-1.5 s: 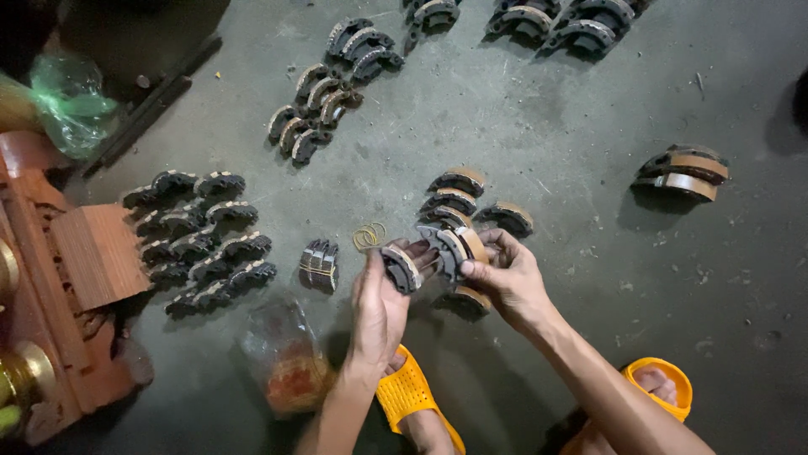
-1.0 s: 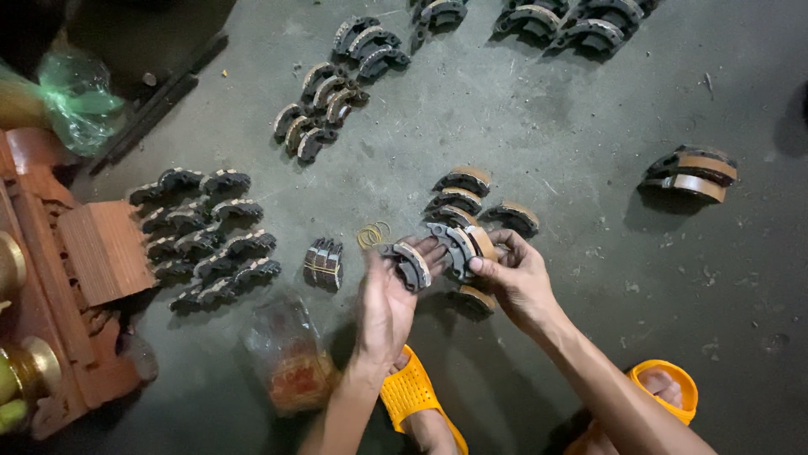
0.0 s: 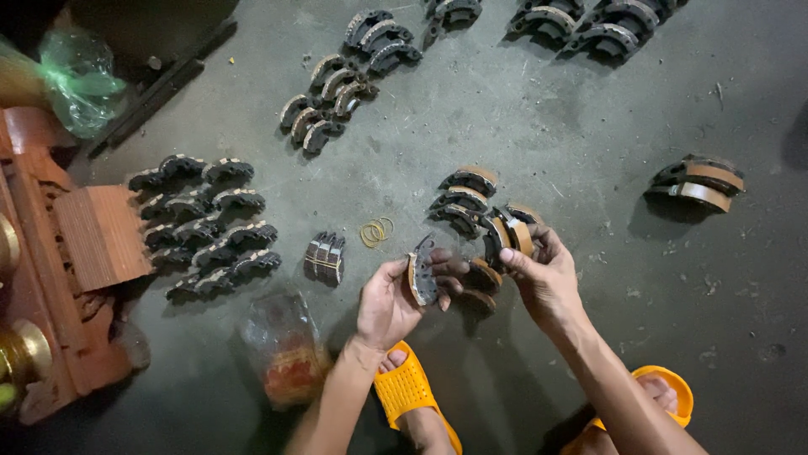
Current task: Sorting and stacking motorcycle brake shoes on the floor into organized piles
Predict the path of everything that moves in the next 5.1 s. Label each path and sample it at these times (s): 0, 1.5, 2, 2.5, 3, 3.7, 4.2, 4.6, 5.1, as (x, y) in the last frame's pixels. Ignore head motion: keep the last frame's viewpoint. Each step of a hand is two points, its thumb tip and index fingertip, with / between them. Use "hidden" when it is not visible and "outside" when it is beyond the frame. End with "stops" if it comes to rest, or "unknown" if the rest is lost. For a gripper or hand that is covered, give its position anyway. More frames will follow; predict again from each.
curved brake shoe with tan lining: (422, 273) (384, 249) (403, 252) (396, 254) (394, 255) (404, 260) (405, 260) (415, 258) (482, 260)
curved brake shoe with tan lining: (496, 239) (584, 144) stops
curved brake shoe with tan lining: (519, 236) (523, 169) stops
curved brake shoe with tan lining: (477, 301) (478, 299) (429, 236) (420, 246) (416, 245) (428, 250) (427, 253) (439, 245) (440, 255)
curved brake shoe with tan lining: (484, 272) (484, 272) (484, 272) (484, 272) (481, 265) (454, 251) (453, 247) (461, 246) (455, 251)
left hand: (402, 257)/(448, 250) (360, 231)/(401, 226) (389, 238)/(414, 224) (388, 234)/(407, 222) (382, 235)/(400, 223) (416, 258)/(412, 246) (428, 263)/(423, 242) (454, 266)/(441, 251) (470, 270)/(449, 257)
right hand: (499, 251)/(520, 232) (476, 323)/(472, 300) (451, 259)/(443, 229) (479, 259)/(479, 241) (477, 280)/(486, 264) (451, 274)/(464, 235) (443, 281)/(459, 236) (447, 274)/(460, 240) (453, 271)/(466, 248)

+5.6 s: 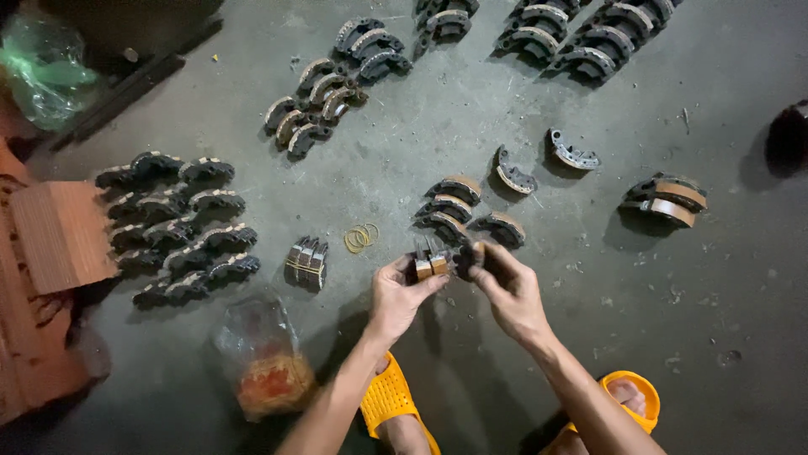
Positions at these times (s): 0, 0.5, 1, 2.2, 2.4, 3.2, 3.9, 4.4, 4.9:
curved brake shoe with tan lining: (466, 262) (460, 265) (456, 264) (423, 237) (396, 226) (385, 175) stops
curved brake shoe with tan lining: (572, 153) (572, 153) (572, 153) (572, 153) (572, 153) (584, 167) (420, 268) (425, 267) (427, 267)
curved brake shoe with tan lining: (513, 174) (513, 174) (513, 174) (513, 174) (513, 174) (513, 174) (502, 194) (487, 228) (456, 255)
curved brake shoe with tan lining: (423, 267) (427, 270) (425, 272) (403, 252) (379, 237) (385, 200) stops
curved brake shoe with tan lining: (438, 263) (441, 266) (441, 270) (415, 245) (389, 231) (384, 186) stops
left hand: (456, 281)/(441, 266) (455, 283)/(441, 270) (448, 264)/(436, 266) (399, 237)/(400, 249) (350, 226)/(387, 229) (377, 256)/(380, 243) (402, 240)/(435, 238) (402, 240)/(441, 238) (429, 248)/(432, 248)
right hand: (468, 272)/(470, 253) (445, 291)/(457, 264) (451, 276)/(455, 248) (410, 281)/(429, 225) (389, 251)/(407, 209) (559, 178)/(571, 138) (484, 214)/(500, 185) (477, 243)/(490, 220) (448, 275)/(457, 241)

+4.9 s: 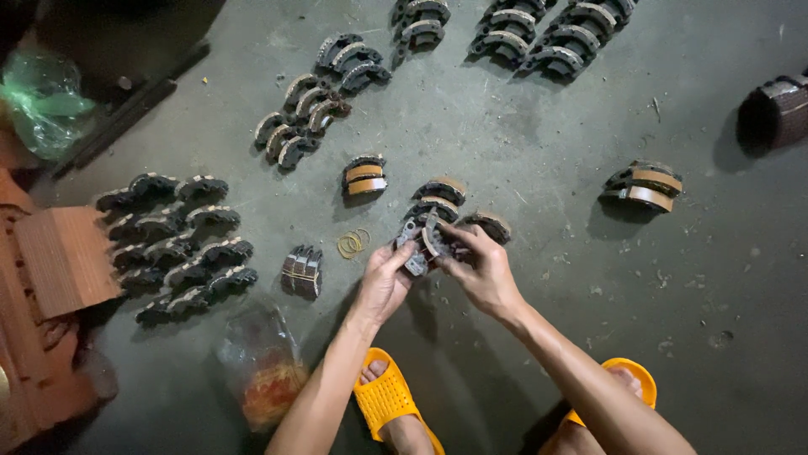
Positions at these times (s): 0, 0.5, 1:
curved brake shoe with tan lining: (409, 250) (390, 250) (388, 255)
curved brake shoe with tan lining: (434, 236) (412, 244) (415, 252)
left hand: (413, 237)/(417, 238) (407, 246)/(403, 236) (427, 257)/(406, 268)
right hand: (433, 262)/(440, 229) (491, 233)/(504, 208) (482, 251)/(490, 220)

